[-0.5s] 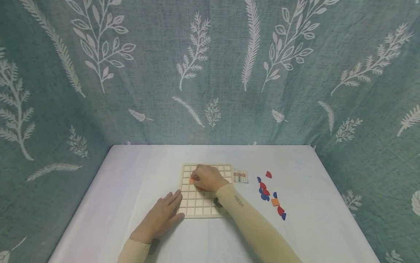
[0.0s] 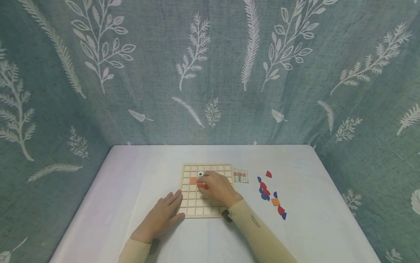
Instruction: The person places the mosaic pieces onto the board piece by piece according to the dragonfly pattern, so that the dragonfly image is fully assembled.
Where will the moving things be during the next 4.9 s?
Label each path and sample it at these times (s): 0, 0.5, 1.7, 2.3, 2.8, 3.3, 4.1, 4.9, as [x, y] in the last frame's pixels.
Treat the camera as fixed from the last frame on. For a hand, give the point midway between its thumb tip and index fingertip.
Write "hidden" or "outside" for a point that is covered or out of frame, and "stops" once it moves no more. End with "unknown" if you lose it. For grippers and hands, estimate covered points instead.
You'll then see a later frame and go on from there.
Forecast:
orange square tile: [276, 202] [276, 202] [275, 202] [272, 203] [272, 203] [263, 199] [238, 191] [206, 185]
right hand: [193, 184] [214, 194] [268, 202] [266, 204] [265, 204] [257, 199] [233, 191] [199, 183]

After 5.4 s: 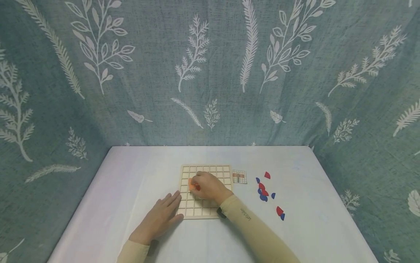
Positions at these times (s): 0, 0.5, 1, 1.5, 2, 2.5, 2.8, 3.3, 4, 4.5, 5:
right hand: [187, 186] [187, 188] [186, 189] [185, 188] [187, 190] [193, 181] [212, 171] [247, 164] [261, 173] [260, 175] [255, 172]

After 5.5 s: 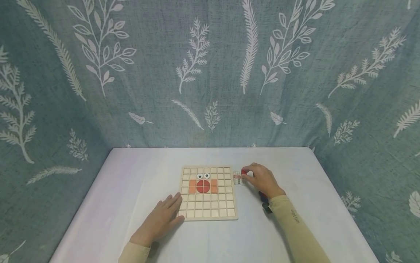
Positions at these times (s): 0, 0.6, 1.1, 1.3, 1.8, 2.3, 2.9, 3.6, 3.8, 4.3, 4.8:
red quarter-circle tile: [244, 172] [225, 177] [221, 180] stops
right hand: [236, 174] [218, 178] [213, 182] [213, 182] [213, 183] [223, 181] [251, 181] [256, 187] stops

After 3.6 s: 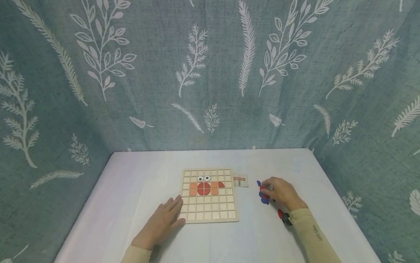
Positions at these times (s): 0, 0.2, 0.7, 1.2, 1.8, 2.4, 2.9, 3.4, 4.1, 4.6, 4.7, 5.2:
red quarter-circle tile: [262, 188] [262, 188] [263, 188] [263, 185] [263, 184] [263, 184] [246, 180] [227, 186] [222, 190] stops
right hand: [256, 189] [256, 189] [257, 188] [257, 187] [256, 187] [256, 186] [240, 181] [220, 187] [214, 190] stops

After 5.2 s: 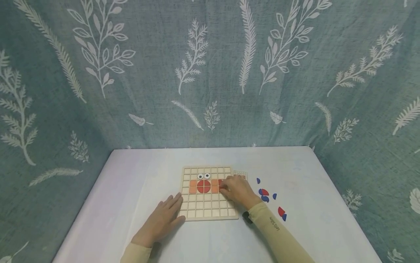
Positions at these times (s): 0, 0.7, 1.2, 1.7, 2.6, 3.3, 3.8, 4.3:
red quarter-circle tile: [265, 192] [264, 192] [264, 191] [264, 187] [260, 185] [226, 176] [206, 177] [196, 176]
right hand: [215, 189] [252, 184] [258, 192] [258, 187] [254, 185] [221, 177] [202, 178] [190, 177]

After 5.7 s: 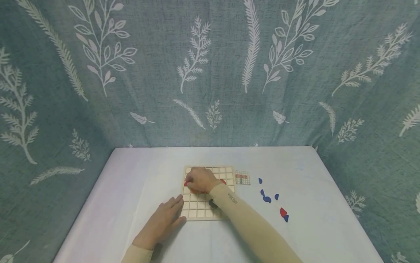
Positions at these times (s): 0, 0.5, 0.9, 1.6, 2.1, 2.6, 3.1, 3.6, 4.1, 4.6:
red quarter-circle tile: [283, 212] [283, 212] [283, 212] [283, 212] [283, 212] [283, 212] [283, 212] [282, 212] [276, 210] [267, 206]
right hand: [182, 183] [182, 184] [182, 183] [192, 179] [216, 183] [251, 193] [274, 206] [275, 211] [271, 210] [262, 206]

